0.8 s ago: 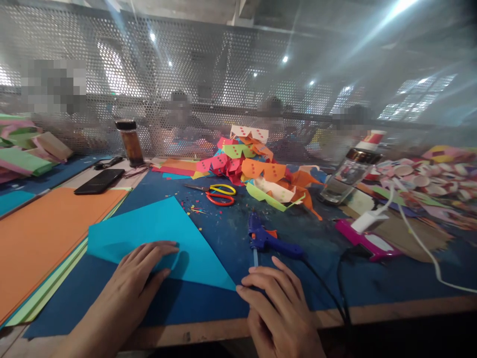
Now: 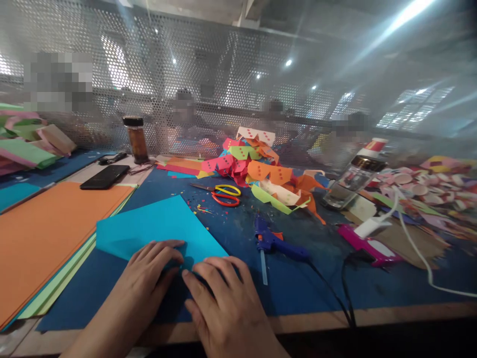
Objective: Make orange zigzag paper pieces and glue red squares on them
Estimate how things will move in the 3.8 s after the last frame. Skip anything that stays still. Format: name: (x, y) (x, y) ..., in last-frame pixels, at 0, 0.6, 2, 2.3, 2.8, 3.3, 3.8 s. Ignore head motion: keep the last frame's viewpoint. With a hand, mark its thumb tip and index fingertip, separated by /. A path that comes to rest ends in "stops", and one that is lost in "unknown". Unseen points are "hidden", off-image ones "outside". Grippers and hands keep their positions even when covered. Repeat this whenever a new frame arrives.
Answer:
left hand: (174, 264)/(183, 265) (176, 264)/(180, 266) (169, 264)/(178, 264) (155, 263)/(166, 259) (161, 261)/(162, 254) (149, 260)/(157, 247) (143, 258)/(149, 242)
right hand: (186, 296)/(182, 276) (221, 301)/(212, 286) (231, 298)/(220, 290) (233, 300)/(219, 290) (232, 298)/(219, 291) (230, 298)/(219, 290) (230, 294)/(221, 289)

